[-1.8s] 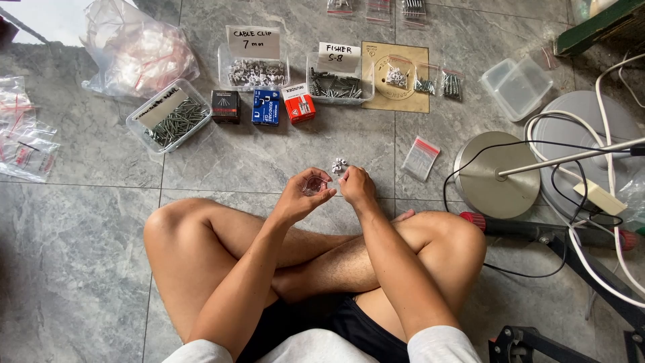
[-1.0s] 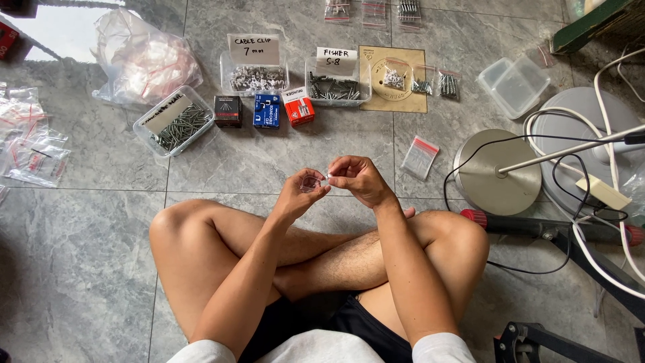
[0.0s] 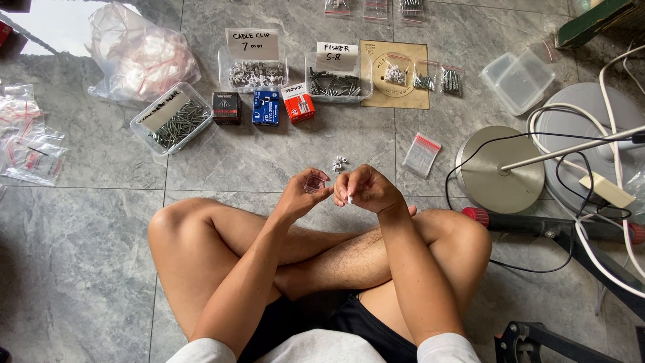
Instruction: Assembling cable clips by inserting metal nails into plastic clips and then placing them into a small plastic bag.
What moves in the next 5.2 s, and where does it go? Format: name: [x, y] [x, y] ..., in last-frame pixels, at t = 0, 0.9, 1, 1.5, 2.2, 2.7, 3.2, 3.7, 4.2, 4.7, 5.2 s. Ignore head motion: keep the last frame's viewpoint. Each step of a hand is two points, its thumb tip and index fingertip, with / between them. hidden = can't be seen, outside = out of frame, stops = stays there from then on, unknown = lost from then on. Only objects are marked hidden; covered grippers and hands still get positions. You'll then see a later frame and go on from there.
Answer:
left hand: [332, 191]/[327, 179] [331, 187]/[325, 177] [329, 184]/[323, 176] [329, 179]/[323, 171] [328, 180]/[322, 173] [327, 179]/[320, 171] [331, 183]/[325, 173] [335, 185]/[329, 176] [335, 190]/[333, 179] stops
right hand: [353, 201]/[352, 194] [335, 159]/[332, 153] [348, 157]/[344, 152] [338, 179]/[340, 172] [337, 172]/[337, 167] [342, 163]/[340, 154] [352, 173]/[347, 166] [346, 178]/[340, 171] [321, 181]/[320, 173] [347, 179]/[349, 168] [342, 177]/[351, 173]

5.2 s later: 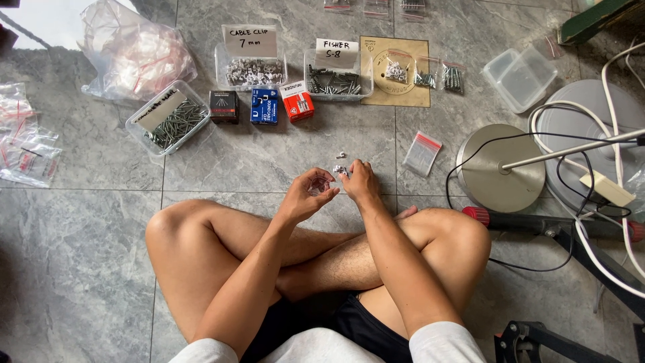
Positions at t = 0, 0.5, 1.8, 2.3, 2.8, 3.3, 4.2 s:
white cable clip with nail: [344, 171] [343, 169] [329, 176] hidden hidden hidden hidden
right hand: [342, 177]/[351, 173] [344, 173]/[344, 173] [333, 179]/[331, 174] [328, 172]/[323, 164] [334, 182]/[334, 170] [336, 166]/[338, 165] [344, 180]/[342, 170]

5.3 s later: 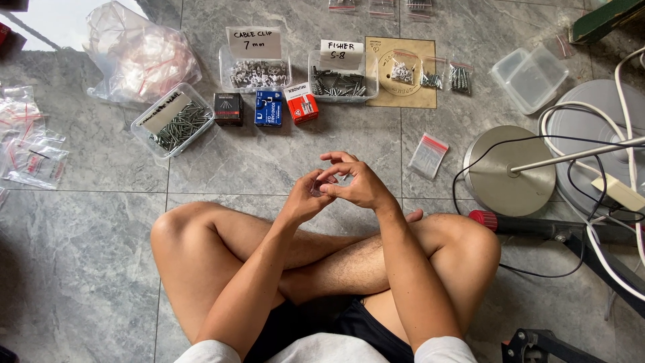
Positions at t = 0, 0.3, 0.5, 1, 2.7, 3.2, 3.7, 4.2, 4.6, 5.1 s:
small clear zip bag of white cable clips: [319, 188] [324, 188] [324, 189] [322, 190] [320, 188] [320, 186] [322, 190] [319, 187] [302, 180] [314, 191]
white cable clip with nail: hidden [347, 175] [346, 177] [344, 182] [325, 181] hidden hidden hidden hidden hidden
white cable clip with nail: [345, 157] [345, 157] [345, 157] [345, 157] hidden hidden hidden [335, 185] [333, 165] [344, 191]
left hand: [337, 196]/[335, 183] [340, 196]/[336, 185] [341, 196]/[338, 186] [340, 196]/[338, 186] [336, 193]/[335, 186] [338, 192]/[335, 184] [337, 192]/[335, 183] [336, 193]/[333, 184] [323, 181]/[318, 175] [331, 196]/[327, 188]
right hand: [321, 191]/[320, 178] [349, 167]/[351, 164] [341, 178]/[345, 179] [346, 185]/[347, 184] [326, 187]/[326, 180] [345, 169]/[343, 159] [343, 185]/[341, 172] [337, 191]/[337, 183] [334, 174]/[333, 163] [349, 197]/[348, 181]

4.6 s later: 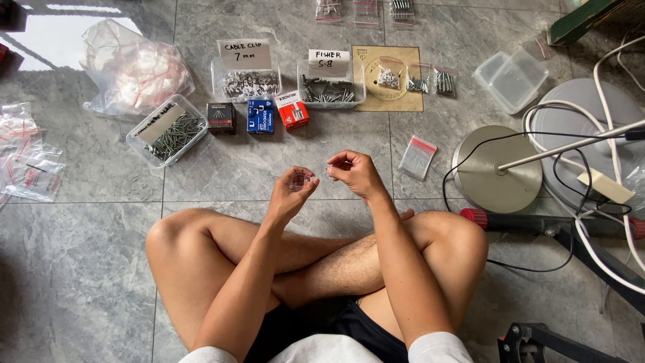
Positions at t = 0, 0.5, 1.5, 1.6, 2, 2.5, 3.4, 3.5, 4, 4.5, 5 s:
small clear zip bag of white cable clips: [298, 182] [311, 193] [311, 193] [312, 194] [313, 213] [339, 200] [335, 199] [334, 198] [334, 197] [330, 196] [334, 203]
white cable clip with nail: [329, 166] [340, 191] hidden hidden hidden hidden hidden hidden hidden hidden hidden
left hand: [319, 182]/[315, 177] [327, 197]/[323, 190] [328, 199]/[326, 187] [327, 199]/[325, 188] [315, 192]/[313, 181] [344, 198]/[339, 192] [336, 195]/[333, 195] [335, 194]/[332, 195] [334, 196]/[332, 198] [320, 187]/[318, 190] [332, 202]/[330, 203]
right hand: [330, 175]/[329, 165] [345, 196]/[343, 181] [314, 190]/[312, 180] [314, 188]/[312, 178] [315, 207]/[314, 201] [356, 196]/[360, 182] [340, 200]/[342, 189] [340, 198]/[341, 188] [341, 197]/[341, 183] [344, 199]/[352, 193] [338, 209]/[337, 207]

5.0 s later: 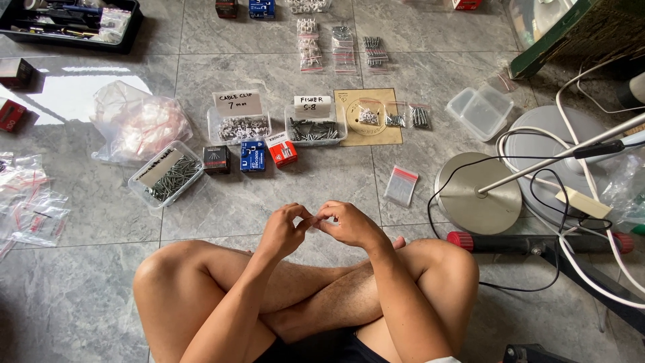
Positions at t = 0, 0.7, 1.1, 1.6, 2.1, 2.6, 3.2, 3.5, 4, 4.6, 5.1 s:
small clear zip bag of white cable clips: [312, 223] [311, 228] [320, 228] [342, 198] [350, 184] [351, 195] [360, 142] [364, 128] [365, 130] [362, 119] [369, 128]
left hand: [312, 222]/[310, 224] [306, 222]/[307, 224] [309, 214]/[309, 217] [320, 202]/[330, 212] [338, 212]/[321, 219] [333, 215]/[322, 225] [338, 213]/[328, 219] stops
right hand: [316, 228]/[316, 227] [320, 230]/[332, 228] [331, 222]/[330, 211] [346, 190]/[343, 195] [356, 177]/[350, 184] [358, 190]/[357, 194] [368, 138]/[368, 139] [368, 122]/[373, 123] [358, 147]/[375, 136] [352, 129]/[376, 117] [356, 135]/[382, 131]

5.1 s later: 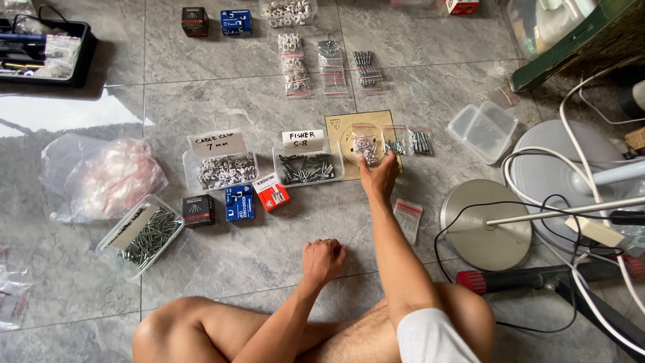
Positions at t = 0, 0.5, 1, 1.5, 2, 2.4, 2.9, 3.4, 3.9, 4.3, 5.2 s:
empty clear zip bag with red strip: [407, 220] [407, 220] [407, 220] [407, 220] [407, 220] [404, 218] [414, 225] [436, 231] [420, 246] [432, 238] [482, 240]
left hand: [345, 248]/[336, 256] [340, 282]/[334, 278] [354, 304]/[349, 301] [394, 266]/[395, 257] [399, 234]/[402, 233] [400, 227]/[396, 227] [409, 218]/[406, 219] [425, 230]/[420, 230] [403, 243]/[400, 230] [412, 233]/[407, 215] [405, 229]/[412, 226]
right hand: [359, 159]/[387, 152] [372, 224]/[380, 215] [441, 242]/[433, 236] [449, 231]/[439, 226] [468, 217]/[461, 214] [463, 213]/[459, 216] [466, 211]/[460, 215] [446, 234]/[441, 218] [438, 249]/[440, 241] [451, 244]/[463, 238] [472, 242]/[474, 236]

